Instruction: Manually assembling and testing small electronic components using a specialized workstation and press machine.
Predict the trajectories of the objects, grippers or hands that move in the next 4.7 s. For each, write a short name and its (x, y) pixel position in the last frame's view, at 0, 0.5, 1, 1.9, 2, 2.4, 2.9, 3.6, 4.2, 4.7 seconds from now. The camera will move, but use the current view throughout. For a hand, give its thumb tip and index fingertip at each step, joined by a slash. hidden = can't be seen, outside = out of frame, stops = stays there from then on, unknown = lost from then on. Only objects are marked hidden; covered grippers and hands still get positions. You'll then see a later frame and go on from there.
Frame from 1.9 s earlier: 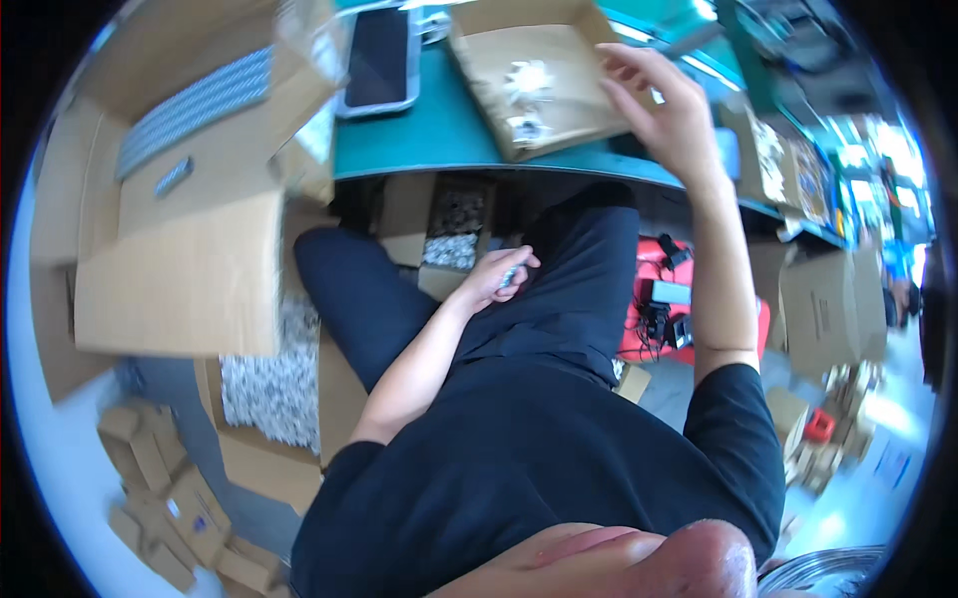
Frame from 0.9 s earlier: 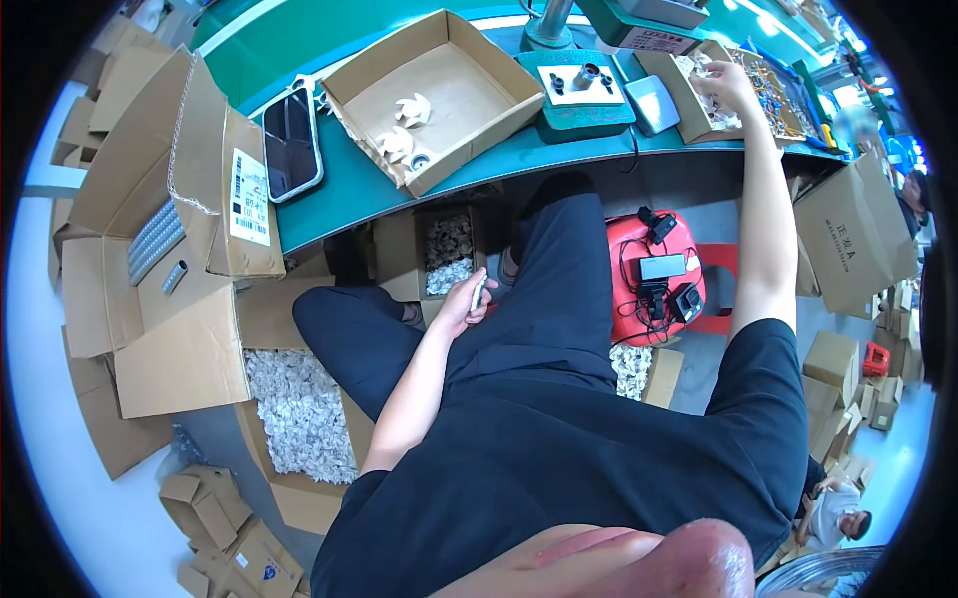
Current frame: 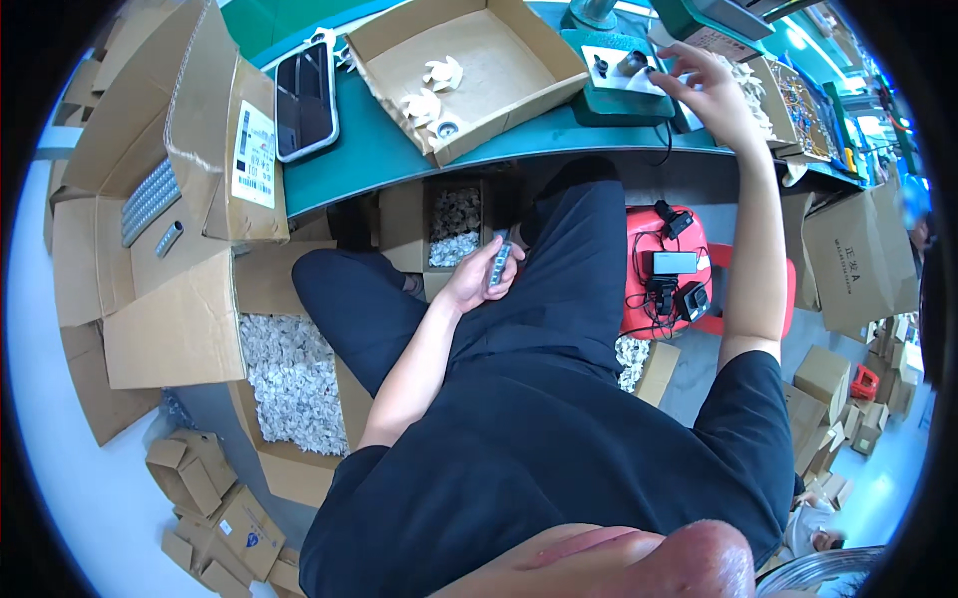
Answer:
stack of metal rings: (500, 263) (501, 268) (504, 269) (480, 243) (483, 239) (482, 236) (499, 229) (480, 247) (543, 232) (599, 208)
metal ring: (635, 60) (645, 53) (664, 57) (638, 58) (645, 52) (499, 251) hidden hidden hidden hidden
left hand: (496, 236)/(518, 259) (495, 242)/(525, 272) (499, 239)/(524, 271) (464, 220)/(488, 229) (463, 218)/(485, 225) (456, 213)/(483, 211) (434, 221)/(496, 211) (424, 235)/(495, 230) (430, 216)/(479, 209) (455, 223)/(512, 210)
right hand: (670, 69)/(672, 48) (644, 65)/(635, 45) (667, 63)/(666, 46) (639, 61)/(645, 51) (639, 63)/(649, 50) (511, 254)/(502, 223) (530, 258)/(531, 228) (499, 278)/(508, 248) (532, 258)/(538, 220) (629, 215)/(578, 196)

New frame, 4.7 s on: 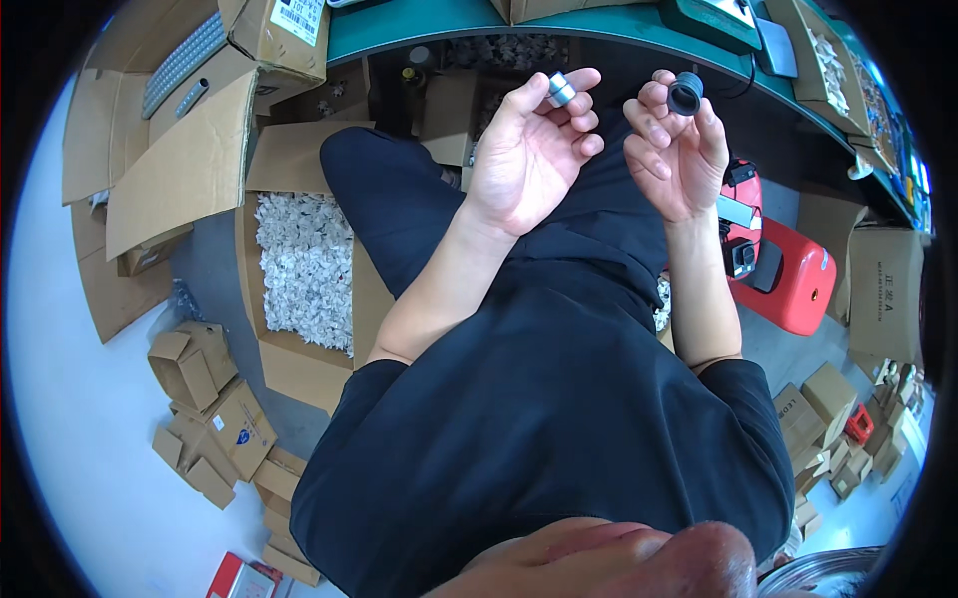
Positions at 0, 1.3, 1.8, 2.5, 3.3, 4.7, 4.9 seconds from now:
stack of metal rings: (684, 94) (597, 123) (573, 146) (546, 176) (548, 171) (550, 161) (533, 166)
metal ring: hidden (612, 114) outside outside outside hidden hidden
white plastic impeller: hidden hidden hidden (829, 62) outside outside outside
left hand: (522, 72)/(588, 74) (572, 125)/(607, 137) (556, 140)/(580, 139) (544, 167)/(553, 172) (544, 164)/(552, 167) (546, 155)/(553, 156) (533, 150)/(542, 151)
right hand: (714, 110)/(663, 76) (594, 147)/(589, 110) (814, 61)/(810, 45) (826, 61)/(835, 68) (749, 4)/outside outside outside

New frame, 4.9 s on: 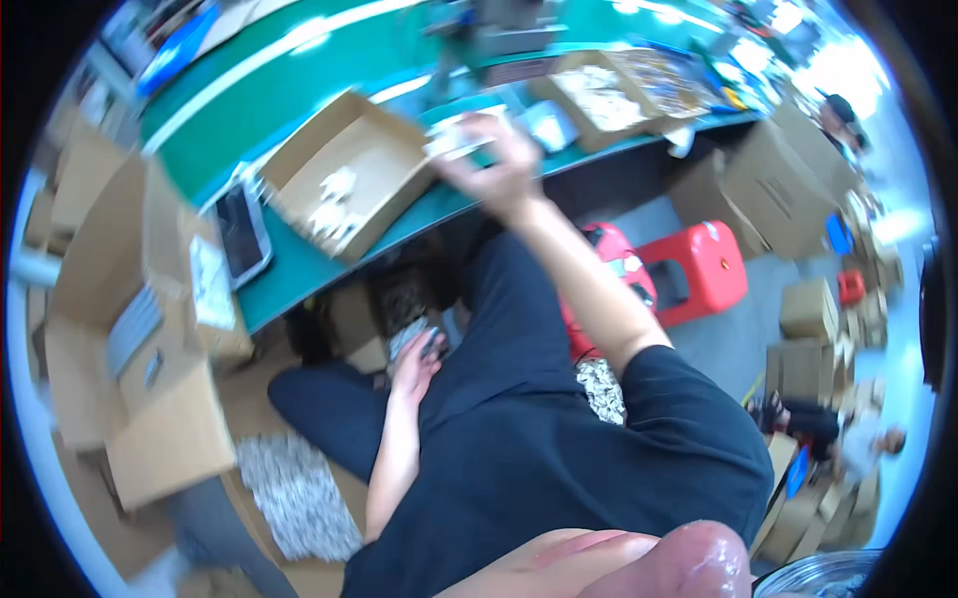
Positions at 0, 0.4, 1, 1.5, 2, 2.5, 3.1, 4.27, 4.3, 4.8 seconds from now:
metal ring: hidden hidden (478, 145) (487, 106) (480, 115) (480, 115) (480, 115) (480, 115) (480, 115) hidden
white plastic impeller: (448, 142) (347, 164) stops
white plastic impeller: hidden hidden hidden hidden hidden (590, 83) (575, 72) (490, 107) stops
left hand: (424, 332)/(432, 328) (405, 333)/(416, 331) (413, 334)/(427, 327) (422, 332)/(433, 330) (424, 330)/(433, 329) (425, 325)/(434, 325) stops
right hand: (442, 146)/(459, 120) (411, 304)/(400, 285) (470, 161)/(470, 146) (470, 112)/(477, 102) (578, 60)/(587, 50) (587, 101)/(591, 83) (576, 79)/(570, 63) (489, 97)/(487, 103) (489, 96)/(487, 103) (496, 81)/(503, 83)

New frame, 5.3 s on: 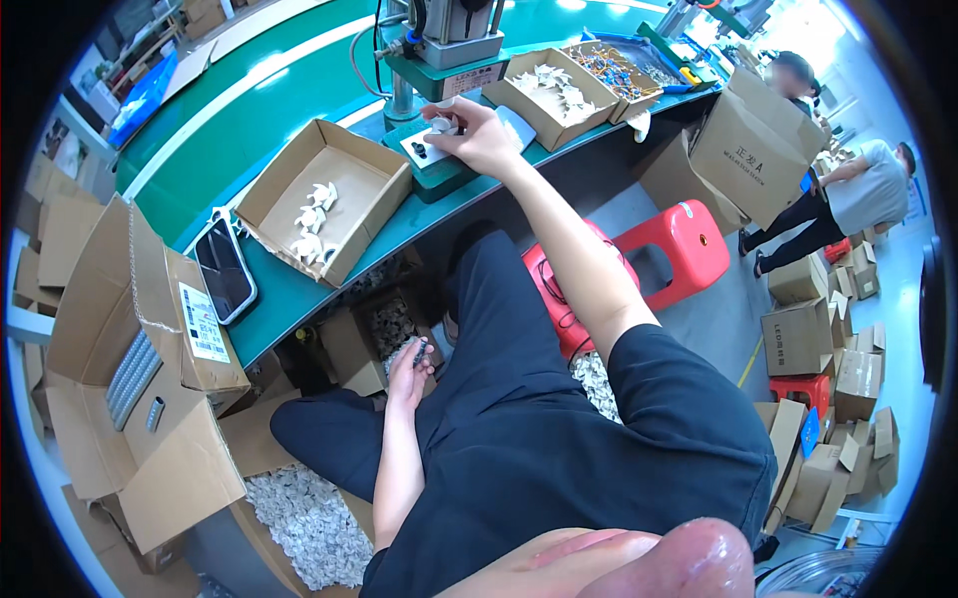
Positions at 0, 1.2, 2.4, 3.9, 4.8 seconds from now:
metal ring: hidden (421, 348) (447, 129) (447, 129) hidden
white plastic impeller: (442, 124) (345, 218) stops
white plastic impeller: hidden hidden hidden (448, 121) (468, 113)
left hand: (415, 342)/(424, 341) (409, 351)/(422, 343) (423, 350)/(429, 348) (431, 341)/(435, 341) (435, 341)/(438, 340)
right hand: (430, 144)/(426, 123) (427, 355)/(415, 344) (562, 93)/(563, 82) (457, 128)/(442, 114) (488, 83)/(480, 84)

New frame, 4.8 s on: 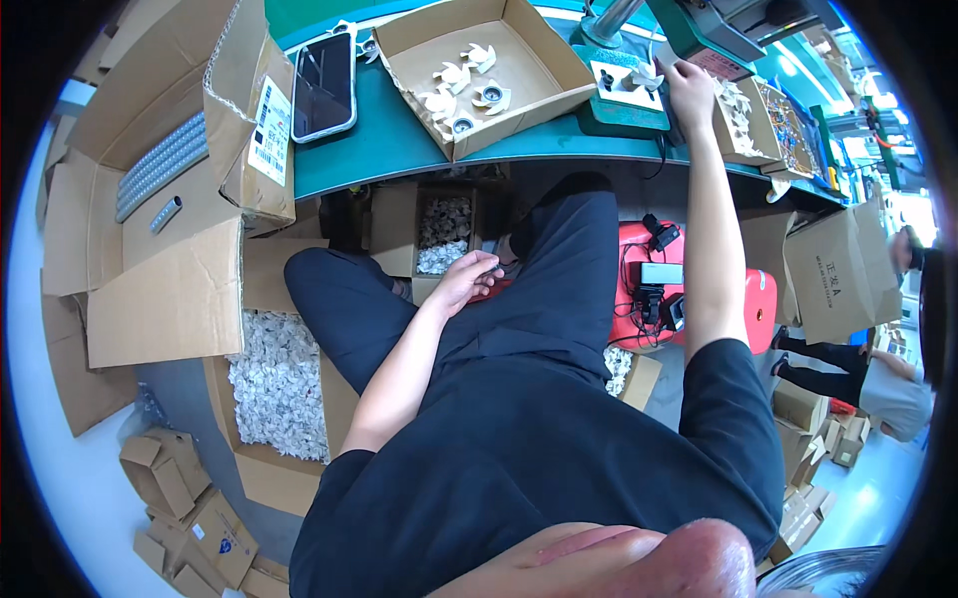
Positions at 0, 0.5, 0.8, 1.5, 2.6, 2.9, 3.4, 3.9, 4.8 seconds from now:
metal ring: hidden hidden hidden (496, 262) (633, 81) stops
white plastic impeller: (645, 76) (658, 58) (580, 65) (510, 51) stops
white plastic impeller: hidden hidden hidden hidden hidden (726, 123) (678, 81) (641, 75) (633, 81)
left hand: (495, 262)/(497, 263) (480, 253)/(483, 252) (482, 251)/(485, 252) (483, 265)/(499, 268) (478, 254)/(490, 259) (476, 252)/(488, 257) (476, 251)/(487, 256) stops
right hand: (681, 64)/(671, 60) (642, 86)/(651, 66) (580, 79)/(592, 49) (505, 261)/(501, 243) (717, 124)/(720, 116) (726, 124)/(735, 126) (697, 76)/(685, 63) (663, 69)/(643, 64) (648, 70)/(634, 68)

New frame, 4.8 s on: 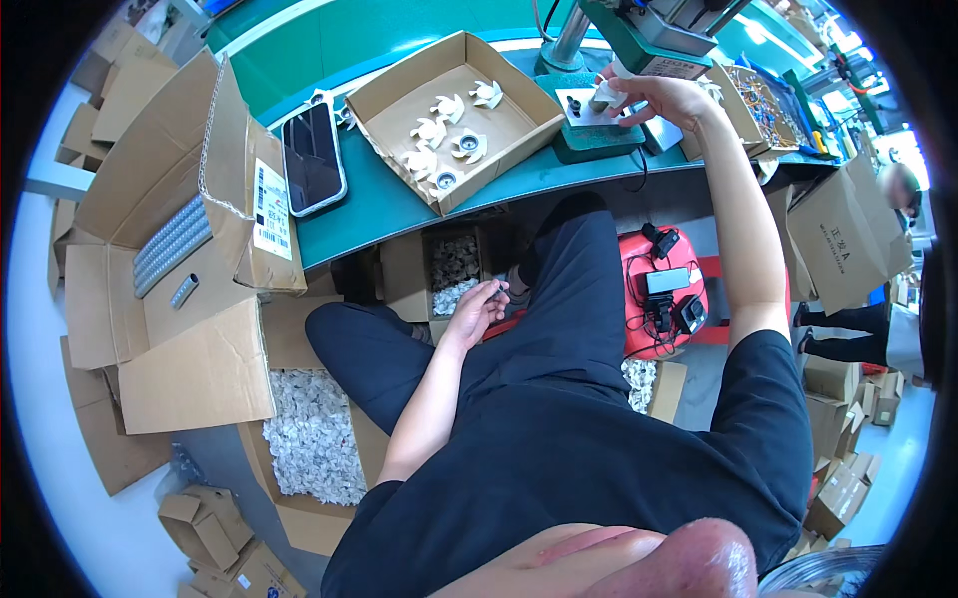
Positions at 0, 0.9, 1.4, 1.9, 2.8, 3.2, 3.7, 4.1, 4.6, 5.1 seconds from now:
stack of metal rings: (498, 292) (496, 294) (495, 298) (495, 300) (480, 284) (470, 287) (471, 287) (459, 290) (470, 289) (469, 286)
metal ring: hidden hidden hidden (494, 304) (610, 101) (610, 101) (610, 101) (610, 101) hidden hidden
white plastic impeller: (609, 93) (616, 86) (511, 102) stops
white plastic impeller: hidden hidden hidden hidden hidden (685, 75) (623, 77) (607, 88) (602, 93) (610, 85)
left hand: (492, 283)/(504, 286) (491, 285)/(505, 286) (490, 290)/(500, 290) (485, 298)/(495, 296) (470, 274)/(481, 277) (463, 276)/(474, 279) (467, 275)/(477, 279) (455, 278)/(466, 281) (464, 278)/(474, 282) (464, 273)/(475, 278)
right hand: (620, 80)/(606, 81) (621, 97)/(615, 74) (545, 115)/(555, 91) (501, 298)/(498, 282) (702, 69)/(703, 69) (682, 83)/(686, 77) (632, 80)/(638, 70) (621, 98)/(617, 81) (620, 99)/(614, 82) (636, 67)/(632, 60)

